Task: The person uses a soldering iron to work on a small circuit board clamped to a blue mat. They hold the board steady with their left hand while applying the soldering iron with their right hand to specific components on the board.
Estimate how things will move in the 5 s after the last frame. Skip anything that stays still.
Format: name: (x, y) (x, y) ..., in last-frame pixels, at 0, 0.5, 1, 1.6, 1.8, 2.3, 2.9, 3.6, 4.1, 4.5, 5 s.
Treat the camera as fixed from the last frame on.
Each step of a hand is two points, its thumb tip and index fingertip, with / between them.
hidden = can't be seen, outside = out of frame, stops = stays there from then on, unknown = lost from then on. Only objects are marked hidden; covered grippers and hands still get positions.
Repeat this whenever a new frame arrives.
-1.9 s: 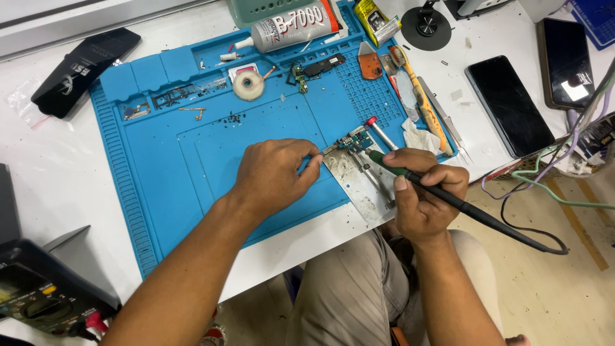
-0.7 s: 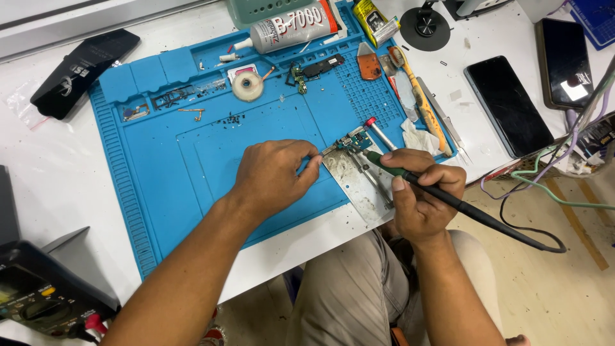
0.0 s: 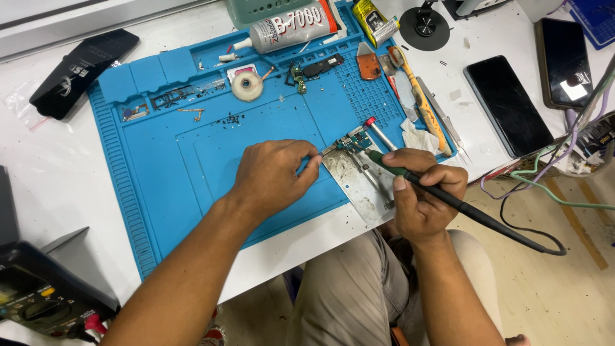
soldering iron with green grip and black handle: (443, 195) (444, 193) (460, 192) (460, 189) (457, 186) (471, 187) (462, 157) (427, 204) (419, 205) stops
left hand: (315, 157)/(315, 161) (316, 155)/(317, 157) (319, 160)/(318, 151) (321, 161)/(321, 155) (321, 160)/(322, 154) (320, 166)/(327, 155) (322, 167)/(319, 171) (316, 169)/(306, 177) (314, 170)/(301, 180) stops
right hand: (399, 177)/(422, 184) (402, 177)/(425, 182) (418, 175)/(438, 178) (418, 173)/(438, 173) (419, 171)/(438, 172) (439, 169)/(458, 173) (435, 141)/(457, 146) (395, 185)/(421, 190) (386, 186)/(412, 190) stops

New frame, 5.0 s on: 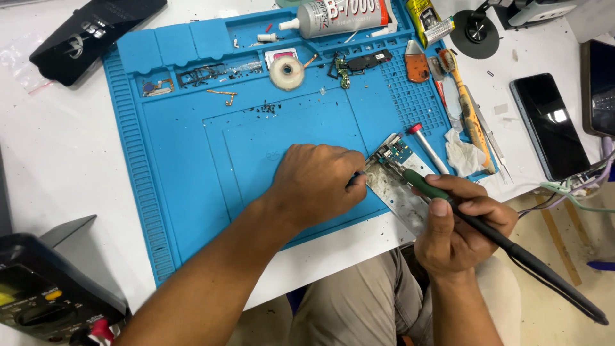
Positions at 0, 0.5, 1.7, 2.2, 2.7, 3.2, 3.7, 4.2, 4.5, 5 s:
soldering iron with green grip and black handle: (482, 228) (491, 218) (494, 218) (494, 219) (493, 221) (491, 223) stops
left hand: (354, 173)/(339, 184) (354, 173)/(345, 183) (353, 173)/(348, 181) (353, 173)/(348, 181) (353, 173)/(348, 181) (354, 173)/(347, 180) (354, 174)/(348, 182) (356, 175)/(350, 180) (356, 175)/(352, 177) (357, 174)/(349, 181)
right hand: (444, 201)/(470, 208) (448, 193)/(475, 199) (453, 195)/(478, 199) (454, 195)/(479, 200) (453, 197)/(479, 201) (452, 197)/(427, 196) (448, 196)/(473, 201) (452, 198)/(477, 204) (450, 196)/(465, 199) (450, 200)/(476, 206)

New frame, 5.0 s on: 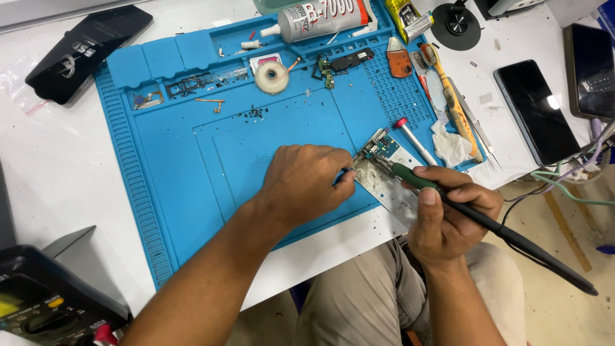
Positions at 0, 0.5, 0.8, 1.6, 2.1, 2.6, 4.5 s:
soldering iron with green grip and black handle: (473, 214) (474, 215) (487, 216) (497, 176) (504, 186) (509, 191) (510, 193)
left hand: (344, 171)/(337, 179) (353, 172)/(351, 167) (353, 174)/(351, 167) (351, 169)/(346, 175) (350, 174)/(333, 188) (360, 176)/(346, 192) outside
right hand: (432, 190)/(458, 194) (430, 186)/(451, 193) (443, 191)/(463, 191) (465, 161)/(488, 167) (479, 172)/(500, 177) (485, 172)/(503, 178) (487, 177)/(503, 180)

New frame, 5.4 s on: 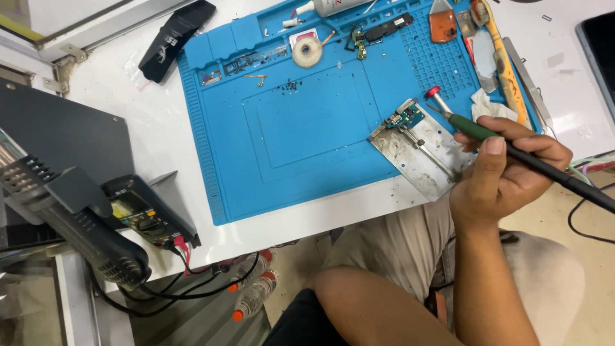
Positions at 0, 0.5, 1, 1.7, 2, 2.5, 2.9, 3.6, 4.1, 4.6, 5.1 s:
soldering iron with green grip and black handle: (526, 159) (532, 156) (530, 157) (526, 157) (524, 154) (519, 151) (521, 151) (527, 152) (533, 151) (525, 151) (504, 152)
right hand: (499, 136)/(525, 142) (501, 138)/(525, 144) (501, 138)/(524, 141) (489, 140)/(513, 140) (485, 135)/(509, 137) (479, 130)/(503, 136) (480, 131)/(503, 137) (484, 136)/(498, 138) (485, 134)/(501, 137) (482, 133)/(498, 134) (467, 132)/(489, 138)

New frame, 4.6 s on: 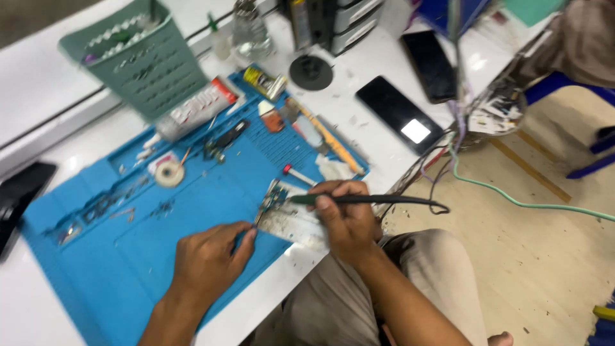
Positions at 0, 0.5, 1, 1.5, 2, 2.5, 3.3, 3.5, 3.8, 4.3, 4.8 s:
soldering iron with green grip and black handle: (356, 199) (341, 208) (339, 207) (339, 206) (340, 207) (340, 204) (349, 205) (346, 206) (342, 210) stops
left hand: (254, 233)/(251, 226) (242, 235)/(243, 233) (241, 235)/(244, 233) (240, 236)/(243, 234) (241, 236)/(242, 232) (243, 238)/(245, 237) (247, 233)/(244, 229) (247, 233)/(245, 229) (242, 230)/(241, 231) (241, 233)/(240, 242) (241, 235)/(241, 241)
right hand: (323, 198)/(334, 194) (312, 203)/(329, 200) (311, 201)/(327, 199) (312, 201)/(328, 200) (312, 201)/(329, 200) (315, 202)/(333, 196) (317, 204)/(330, 201) (314, 203)/(331, 202) (312, 203)/(329, 203) (316, 203)/(333, 199) (317, 202)/(335, 200)

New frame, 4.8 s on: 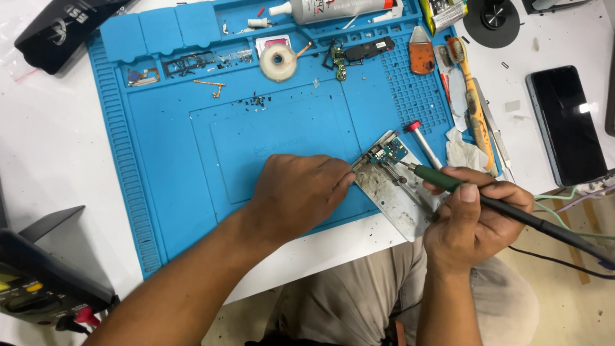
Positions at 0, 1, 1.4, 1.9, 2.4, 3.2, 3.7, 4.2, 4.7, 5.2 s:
soldering iron with green grip and black handle: (502, 208) (493, 208) stops
right hand: (472, 185)/(491, 192) (460, 186)/(484, 194) stops

